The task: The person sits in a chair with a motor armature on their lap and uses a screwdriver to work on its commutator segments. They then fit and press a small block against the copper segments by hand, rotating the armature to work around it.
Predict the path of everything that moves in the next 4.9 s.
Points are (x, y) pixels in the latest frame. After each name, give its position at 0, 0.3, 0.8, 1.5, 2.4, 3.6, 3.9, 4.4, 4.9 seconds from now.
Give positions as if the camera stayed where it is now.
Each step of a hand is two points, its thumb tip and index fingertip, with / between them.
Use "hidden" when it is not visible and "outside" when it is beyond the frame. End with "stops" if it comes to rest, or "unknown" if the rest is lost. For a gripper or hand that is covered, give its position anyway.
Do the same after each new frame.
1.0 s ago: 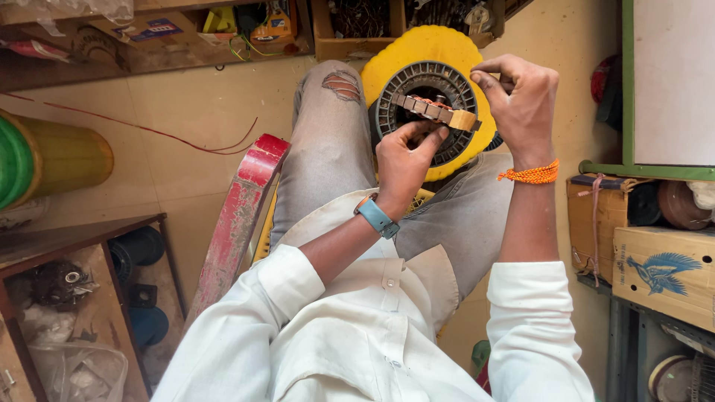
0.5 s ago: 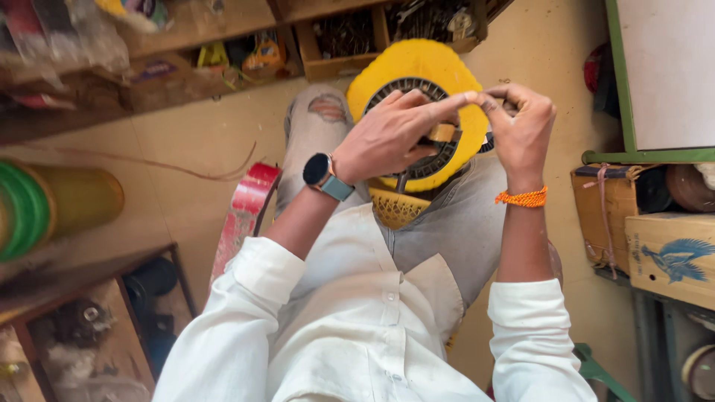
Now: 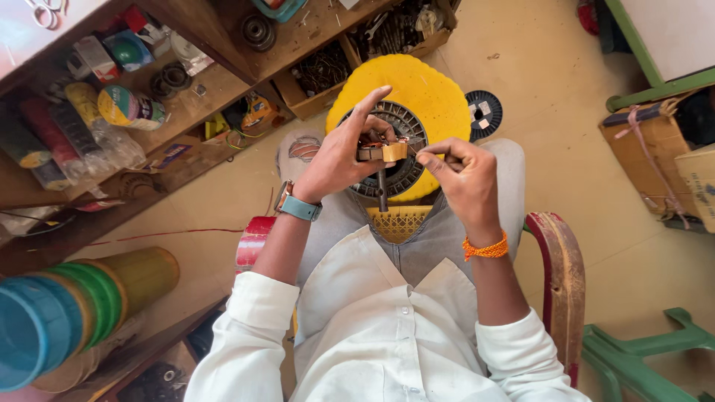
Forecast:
motor armature with copper windings and shaft: (385, 152) (388, 151) (387, 151) (371, 152) (374, 147) (390, 153) stops
left hand: (390, 167)/(383, 88) (391, 167)/(391, 91) (382, 167)/(384, 112) (398, 185)/(398, 177) (387, 159)/(382, 156) (395, 161)/(385, 108) (395, 162)/(389, 98) (391, 164)/(388, 89) (384, 175)/(380, 137)
right hand: (421, 156)/(426, 158) (408, 166)/(411, 164) (393, 191)/(395, 189) (404, 169)/(409, 167) (387, 114)/(391, 108) (413, 176)/(416, 172) (416, 170)/(420, 167) (404, 179)/(406, 173) (399, 196)/(398, 191)

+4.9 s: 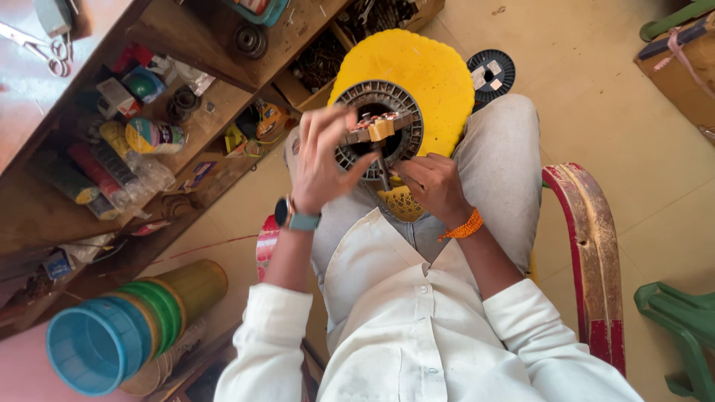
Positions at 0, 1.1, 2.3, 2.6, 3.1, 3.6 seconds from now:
motor armature with copper windings and shaft: (378, 128) (367, 128) (375, 129) (375, 131) (373, 130) (358, 133)
left hand: (374, 152)/(355, 114) (378, 148)/(383, 141) (380, 144)/(354, 65) (380, 144)/(353, 66) (379, 146)/(355, 66) (383, 187)/(389, 170)
right hand: (398, 172)/(396, 167) (366, 103)/(368, 95) (425, 112)/(430, 109) (409, 144)/(411, 140) (396, 168)/(398, 167) (405, 190)/(406, 186)

